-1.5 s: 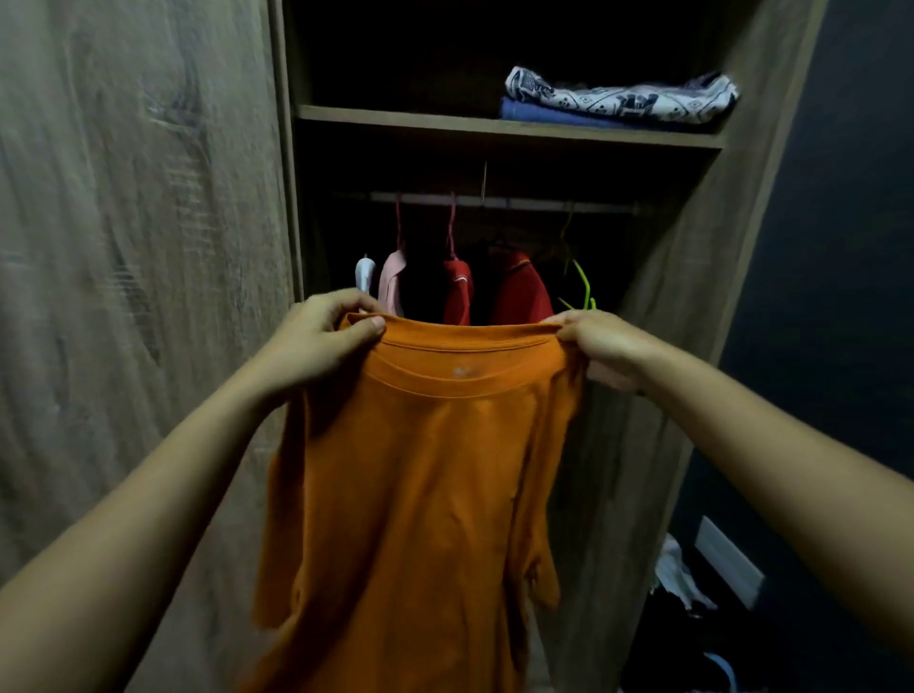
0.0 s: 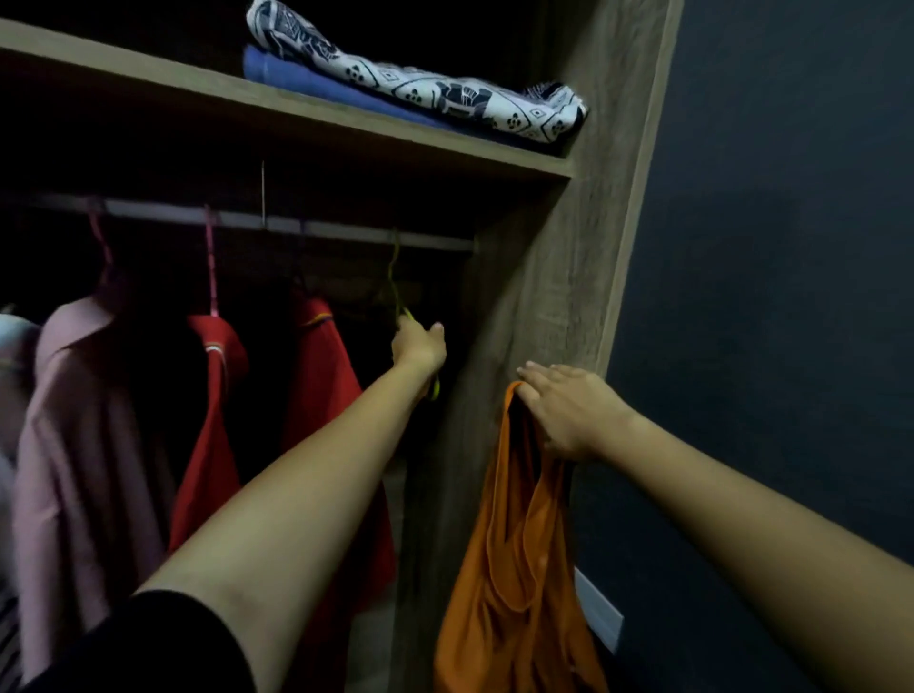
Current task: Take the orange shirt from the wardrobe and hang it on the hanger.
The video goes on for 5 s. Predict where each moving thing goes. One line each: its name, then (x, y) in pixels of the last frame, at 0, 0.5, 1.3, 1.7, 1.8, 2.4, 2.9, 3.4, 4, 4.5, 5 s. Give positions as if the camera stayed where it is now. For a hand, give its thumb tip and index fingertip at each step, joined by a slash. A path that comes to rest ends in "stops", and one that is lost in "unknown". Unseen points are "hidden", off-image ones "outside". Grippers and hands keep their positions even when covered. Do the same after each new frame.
orange T-shirt: (521, 572) (497, 572) outside outside outside outside outside outside outside (466, 539) (442, 441)
lime green plastic hanger: (407, 321) (358, 343) (48, 590) outside (18, 649) outside hidden hidden (320, 538) (436, 336) (391, 260)
left hand: (437, 323)/(405, 323) (350, 357)/(349, 334) outside outside outside outside outside outside (294, 593)/(261, 576) (358, 338)/(299, 317) (370, 354)/(328, 311)
right hand: (529, 426)/(507, 368) (520, 426)/(504, 398) (273, 501)/(272, 392) (163, 505)/(262, 392) (239, 503)/(331, 373) (302, 652)/(358, 461) (414, 465)/(383, 462) (352, 488)/(324, 545) (368, 458)/(355, 481) (447, 353)/(445, 337) (407, 289)/(395, 290)

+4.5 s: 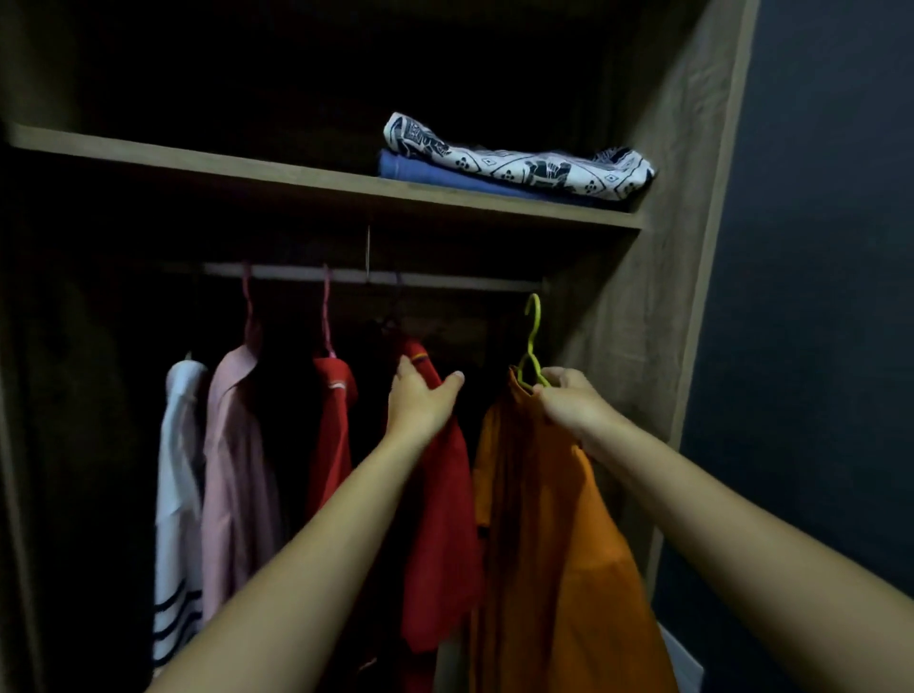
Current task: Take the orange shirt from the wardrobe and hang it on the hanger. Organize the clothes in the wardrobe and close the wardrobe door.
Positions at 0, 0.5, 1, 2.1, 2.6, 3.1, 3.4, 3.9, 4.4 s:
orange T-shirt: (557, 557) (526, 466) (528, 488) (449, 681) (449, 681) (449, 681) (449, 681) hidden hidden
lime green plastic hanger: (531, 372) (482, 309) (494, 332) hidden hidden hidden hidden hidden hidden
wooden sliding wardrobe door: hidden hidden hidden hidden outside outside (62, 666) (397, 551) (506, 545)
left hand: (459, 373)/(405, 356) (462, 387)/(423, 349) (450, 400)/(410, 359) outside/(27, 645) outside outside/(223, 635) (346, 667)/(391, 609) (535, 632)/(557, 591) (588, 621)/(604, 565)
right hand: (535, 386)/(531, 371) (491, 328)/(480, 330) (512, 358)/(511, 336) outside outside outside outside outside outside

